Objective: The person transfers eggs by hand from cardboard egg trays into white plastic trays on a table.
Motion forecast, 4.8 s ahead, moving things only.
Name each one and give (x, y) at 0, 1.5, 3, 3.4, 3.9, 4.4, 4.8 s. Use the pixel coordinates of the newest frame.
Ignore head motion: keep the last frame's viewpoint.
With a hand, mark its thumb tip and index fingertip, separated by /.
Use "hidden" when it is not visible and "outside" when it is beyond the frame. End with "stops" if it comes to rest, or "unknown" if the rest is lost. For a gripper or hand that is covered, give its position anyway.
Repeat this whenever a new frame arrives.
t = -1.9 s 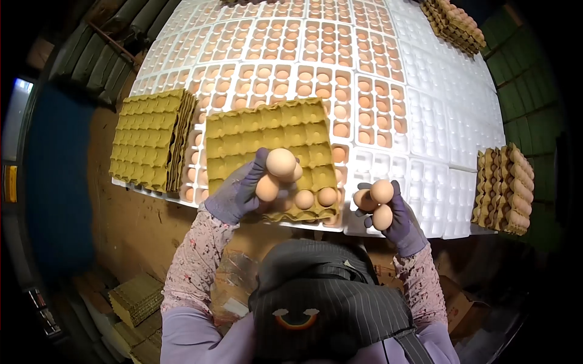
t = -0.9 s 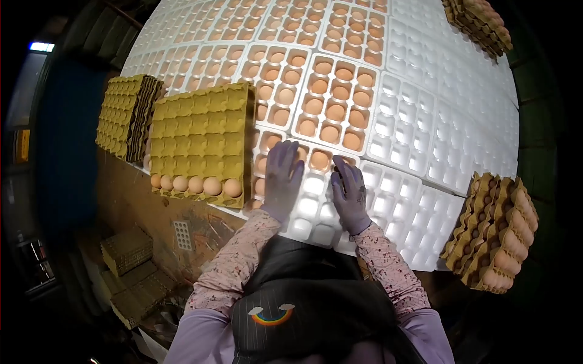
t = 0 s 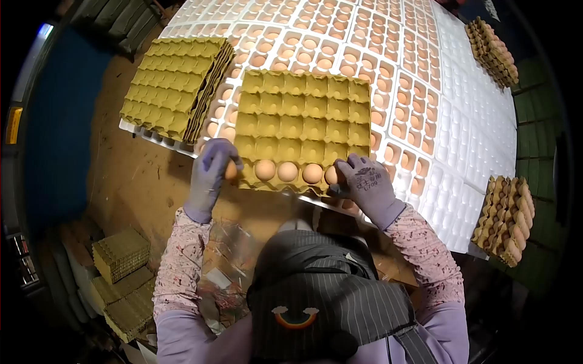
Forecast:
yellow cardboard egg tray: (303, 132) (303, 132) (297, 116) (128, 69) (170, 84) (174, 74) (174, 74)
yellow cardboard tray with eggs: hidden hidden hidden (285, 104) (299, 129) (309, 128) (374, 148)
handful of brown eggs: (233, 170) (392, 193) hidden hidden hidden hidden hidden
handful of brown eggs: (330, 175) (409, 201) hidden hidden hidden hidden hidden
left hand: (230, 153)/(233, 155) (386, 204)/(392, 191) (233, 137)/(216, 121) (154, 122)/(139, 115) (167, 119)/(162, 117) (257, 117)/(255, 113) (339, 114)/(330, 107)
right hand: (336, 183)/(342, 162) (408, 209)/(414, 191) (370, 170)/(373, 139) (200, 142)/(208, 92) (357, 151)/(369, 126) (353, 134)/(360, 126) (416, 178)/(417, 164)

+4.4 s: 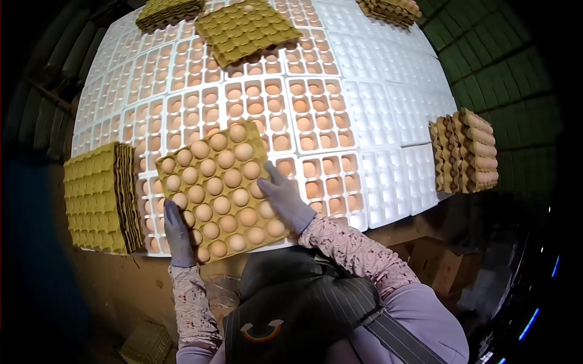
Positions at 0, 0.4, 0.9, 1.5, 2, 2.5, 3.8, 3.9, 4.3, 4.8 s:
yellow cardboard tray with eggs: (221, 191) (289, 177) stops
handful of brown eggs: (176, 161) (176, 161) (176, 161) (228, 114) (236, 119) (253, 156) (377, 197) (378, 198) hidden hidden
handful of brown eggs: (228, 137) (228, 137) (228, 137) (305, 128) (289, 123) (391, 175) (402, 204) (406, 202) hidden hidden
handful of brown eggs: hidden hidden hidden hidden hidden hidden (310, 142) (310, 142) (286, 148) (279, 144)
handful of brown eggs: hidden hidden hidden hidden hidden (325, 154) (325, 154) (325, 154) (325, 151) (307, 149)
left hand: (174, 207)/(173, 199) (235, 174)/(228, 166) (239, 147)/(235, 137) (230, 100)/(235, 98) (245, 113)/(247, 105) (264, 137)/(272, 146) (401, 185)/(398, 168) (403, 185)/(399, 168) (288, 161)/(284, 146) (292, 134)/(284, 129)
right hand: (259, 181)/(267, 164) (340, 187)/(339, 168) (343, 138)/(340, 125) (310, 127)/(311, 115) (289, 123)/(293, 110) (398, 167)/(385, 162) (401, 203)/(403, 192) (407, 201)/(408, 189) (339, 155)/(335, 145) (312, 152)/(311, 136)

